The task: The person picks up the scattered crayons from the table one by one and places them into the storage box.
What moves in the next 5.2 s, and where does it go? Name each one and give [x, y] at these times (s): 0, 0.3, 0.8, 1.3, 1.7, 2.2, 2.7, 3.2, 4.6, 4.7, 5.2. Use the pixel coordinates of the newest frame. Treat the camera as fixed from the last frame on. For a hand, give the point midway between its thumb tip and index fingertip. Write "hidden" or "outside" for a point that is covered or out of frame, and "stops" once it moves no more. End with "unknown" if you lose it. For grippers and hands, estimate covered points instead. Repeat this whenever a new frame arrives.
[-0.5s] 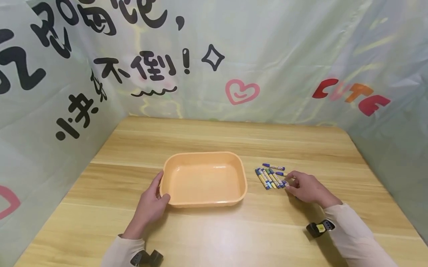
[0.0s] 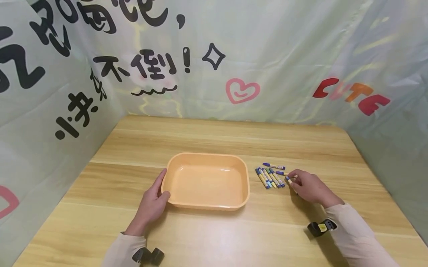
gray crayon with yellow wrapper: [293, 185] [294, 182] [290, 178] [281, 170] [272, 166] [262, 164] [252, 163] [235, 167] [216, 176] [215, 176] [200, 188]
right hand: [295, 182] [295, 179] [290, 170] [280, 164] [270, 160] [261, 158] [251, 158] [234, 160] [215, 173] [214, 173] [215, 167]

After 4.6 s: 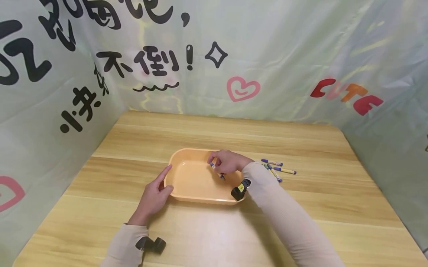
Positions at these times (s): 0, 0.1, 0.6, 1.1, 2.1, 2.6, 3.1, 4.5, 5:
gray crayon with yellow wrapper: [217, 171] [216, 171] [201, 183] stops
purple crayon with yellow wrapper: [285, 171] [285, 171] [285, 171] [285, 171] [285, 171] [285, 171] [285, 170] [282, 161] [277, 159]
right hand: [216, 169] [215, 169] [216, 162] [236, 152] [280, 160] [289, 166] [289, 173] [283, 158] [279, 157]

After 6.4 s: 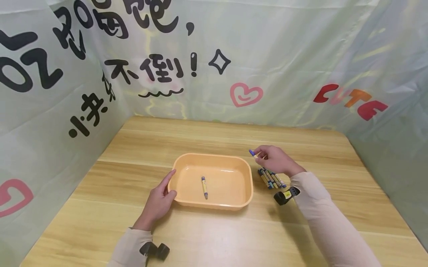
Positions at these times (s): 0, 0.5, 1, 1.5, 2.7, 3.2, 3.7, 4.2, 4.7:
purple crayon with yellow wrapper: [258, 158] [250, 160] [242, 158] [233, 162] [215, 172] [216, 173] [214, 178] stops
right hand: [258, 158] [250, 157] [241, 155] [232, 161] [216, 173] [218, 173] [221, 168] [236, 153] [262, 151]

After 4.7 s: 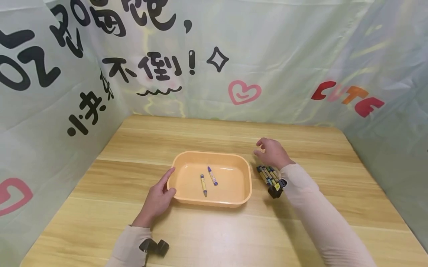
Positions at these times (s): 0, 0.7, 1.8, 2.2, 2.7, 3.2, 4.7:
dark blue crayon with yellow wrapper: hidden [274, 164] [272, 158] [269, 156] [264, 155] [256, 152] [232, 157]
right hand: [260, 149] [276, 164] [274, 157] [271, 154] [266, 152] [259, 152] [233, 153]

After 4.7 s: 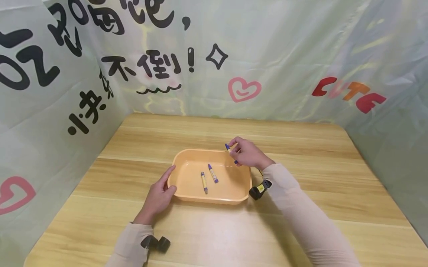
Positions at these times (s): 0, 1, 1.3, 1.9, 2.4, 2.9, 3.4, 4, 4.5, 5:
dark blue crayon with yellow wrapper: [232, 154] [223, 166] [221, 167] [218, 173] stops
gray-blue crayon with yellow wrapper: [278, 173] [278, 173] [278, 173] [278, 173] [278, 173] [278, 173] [278, 173] [277, 171] [276, 164] [273, 159]
right hand: [232, 151] [224, 165] [223, 165] [228, 160] [246, 150] [267, 158] [277, 167] [279, 172] [279, 163] [274, 157]

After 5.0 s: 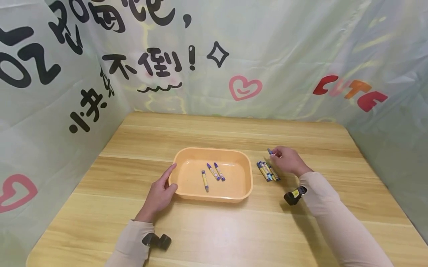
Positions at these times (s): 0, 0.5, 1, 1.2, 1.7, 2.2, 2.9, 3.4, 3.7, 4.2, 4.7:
gray-blue crayon with yellow wrapper: [274, 158] [265, 156] [259, 154] [255, 153] [248, 152] [241, 152] [230, 161] [228, 164] [227, 172] stops
right hand: [275, 156] [267, 154] [260, 152] [257, 152] [248, 150] [241, 150] [230, 159] [227, 163] [226, 164] [232, 158] [260, 155]

